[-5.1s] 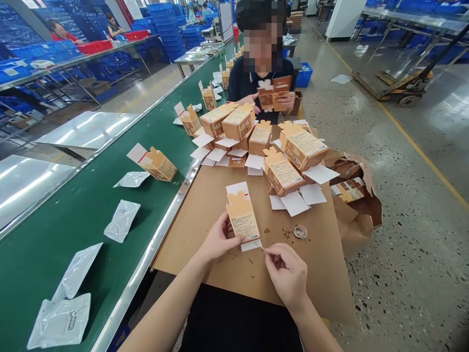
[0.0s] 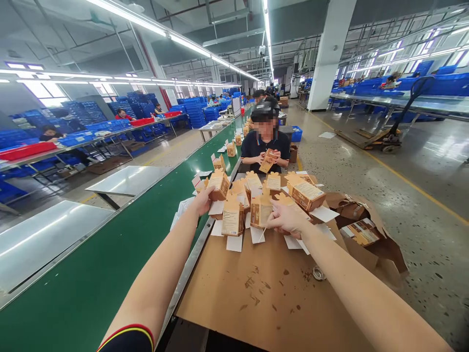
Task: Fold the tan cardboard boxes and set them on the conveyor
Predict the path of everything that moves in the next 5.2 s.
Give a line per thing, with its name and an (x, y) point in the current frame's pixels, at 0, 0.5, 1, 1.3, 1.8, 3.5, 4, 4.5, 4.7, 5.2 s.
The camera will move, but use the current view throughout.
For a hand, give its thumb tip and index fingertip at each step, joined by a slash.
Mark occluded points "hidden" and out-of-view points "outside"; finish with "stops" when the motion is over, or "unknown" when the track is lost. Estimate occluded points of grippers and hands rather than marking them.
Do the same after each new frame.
cotton swab: (265, 228) (289, 278) (344, 279) (326, 276) (316, 286) hidden hidden (340, 296) (344, 291) (323, 274)
tan cardboard box: (218, 184) (184, 198) (259, 277) (268, 266) (271, 261) (143, 279) (150, 260) (183, 238) stops
tan cardboard box: (261, 210) (266, 224) stops
tan cardboard box: (233, 217) (233, 217) (233, 217) (233, 217) (233, 217) (233, 217) (233, 217) (230, 230) (236, 237) (251, 264)
left hand: (218, 183)/(218, 184) (183, 211)/(183, 198) (245, 293)/(239, 269) (248, 277)/(243, 264) (260, 276)/(248, 263) (158, 285)/(124, 292) (163, 269)/(132, 266) (226, 231)/(217, 232) (229, 243)/(220, 240) (255, 280)/(247, 268)
right hand: (258, 228)/(261, 203) (294, 267)/(288, 246) (352, 281)/(353, 283) (335, 276)/(331, 273) (322, 290)/(319, 290) unknown

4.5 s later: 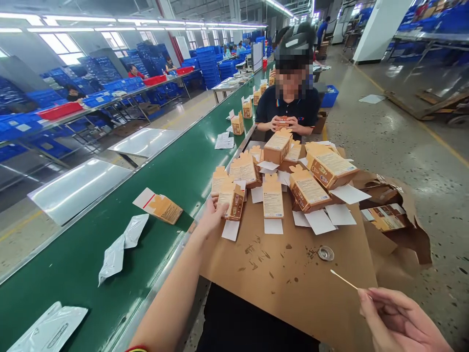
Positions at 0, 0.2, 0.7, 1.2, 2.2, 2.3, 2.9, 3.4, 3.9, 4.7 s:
cotton swab: (344, 280) (351, 277) (329, 255) (276, 261) (288, 285) (286, 284) (340, 270) (332, 257) (315, 276) (319, 295)
tan cardboard box: (232, 199) (236, 207) (249, 237) (261, 233) (172, 236) (177, 225) (200, 178) stops
tan cardboard box: (220, 181) (220, 181) (220, 181) (220, 181) (220, 181) (220, 181) (220, 181) (209, 203) (280, 239) (286, 260)
left hand: (230, 199)/(222, 199) (232, 212)/(225, 207) (255, 249)/(249, 236) (265, 243)/(252, 228) (193, 243)/(170, 239) unknown
right hand: (359, 289)/(366, 295) (363, 285)/(370, 291) (336, 255)/(335, 258) (279, 262)/(277, 266) (298, 288)/(303, 296) (296, 284)/(302, 291) (353, 273)/(360, 280) (336, 253)/(336, 258) (327, 278)/(327, 283) (333, 300)/(334, 312)

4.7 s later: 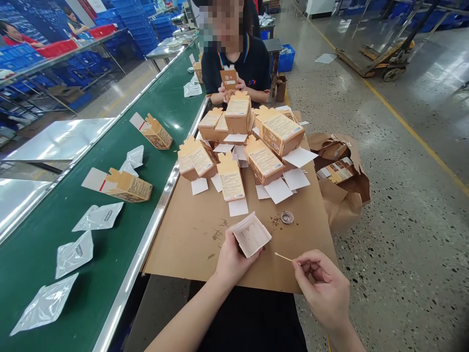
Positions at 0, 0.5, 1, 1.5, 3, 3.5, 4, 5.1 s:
cotton swab: (284, 257) (278, 251) (291, 245) (295, 220) (282, 243) (293, 238) (307, 231) (254, 237)
tan cardboard box: (231, 179) (231, 179) (231, 179) (234, 206) (191, 220) (123, 158) stops
tan cardboard box: (250, 237) (92, 249) (133, 137) stops
tan cardboard box: (201, 157) (201, 157) (201, 157) (201, 157) (201, 157) (201, 157) hidden (222, 207)
left hand: (257, 250)/(241, 230) (131, 243)/(93, 250) (197, 200)/(190, 199) (244, 220)/(233, 202) (209, 228)/(198, 217) unknown
right hand: (295, 258)/(297, 267) (284, 256)/(292, 254) (300, 249)/(308, 251) (297, 218)/(299, 221) (292, 245)/(295, 252) (302, 243)/(310, 245) (315, 234)/(322, 237) (256, 238)/(255, 243)

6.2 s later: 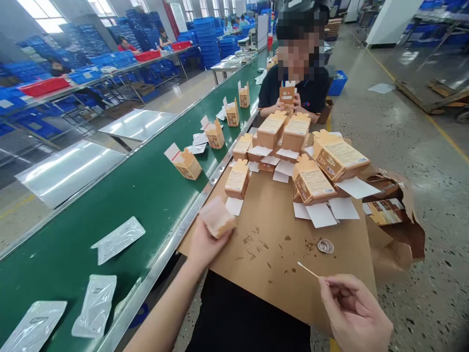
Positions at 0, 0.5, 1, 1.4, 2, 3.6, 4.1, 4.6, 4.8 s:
cotton swab: (309, 271) (320, 266) (327, 248) (328, 248) (269, 248) hidden hidden (343, 259) (330, 250)
tan cardboard box: (218, 219) (220, 129) stops
tan cardboard box: (237, 180) (237, 180) (238, 179) (235, 202) (252, 215) (196, 152) stops
tan cardboard box: hidden hidden hidden hidden hidden (242, 139) (231, 132) (217, 124) (231, 217)
left hand: (230, 232)/(213, 217) (164, 218)/(124, 219) (240, 182)/(235, 183) (239, 214)/(235, 200) (256, 232)/(245, 211) (167, 207)/(142, 210) unknown
right hand: (317, 279)/(322, 285) (329, 274)/(336, 278) (330, 246)/(330, 251) (331, 248)/(335, 252) (273, 248)/(271, 253) unknown

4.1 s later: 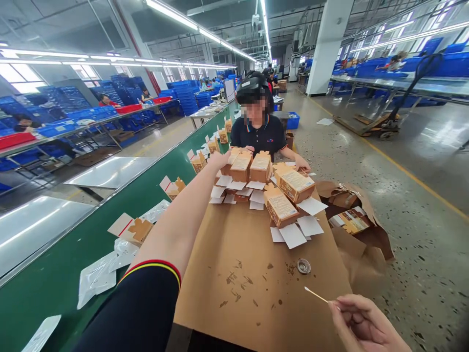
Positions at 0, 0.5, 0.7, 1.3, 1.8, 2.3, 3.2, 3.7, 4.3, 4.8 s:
cotton swab: hidden (320, 275) (309, 269) (255, 291) (286, 293) (285, 292) hidden hidden (310, 268) (276, 284)
tan cardboard box: (206, 172) (193, 167) (213, 255) (233, 254) (243, 280) (200, 270) (131, 253) (143, 233) stops
tan cardboard box: hidden hidden hidden hidden hidden hidden hidden hidden (189, 224) (237, 253)

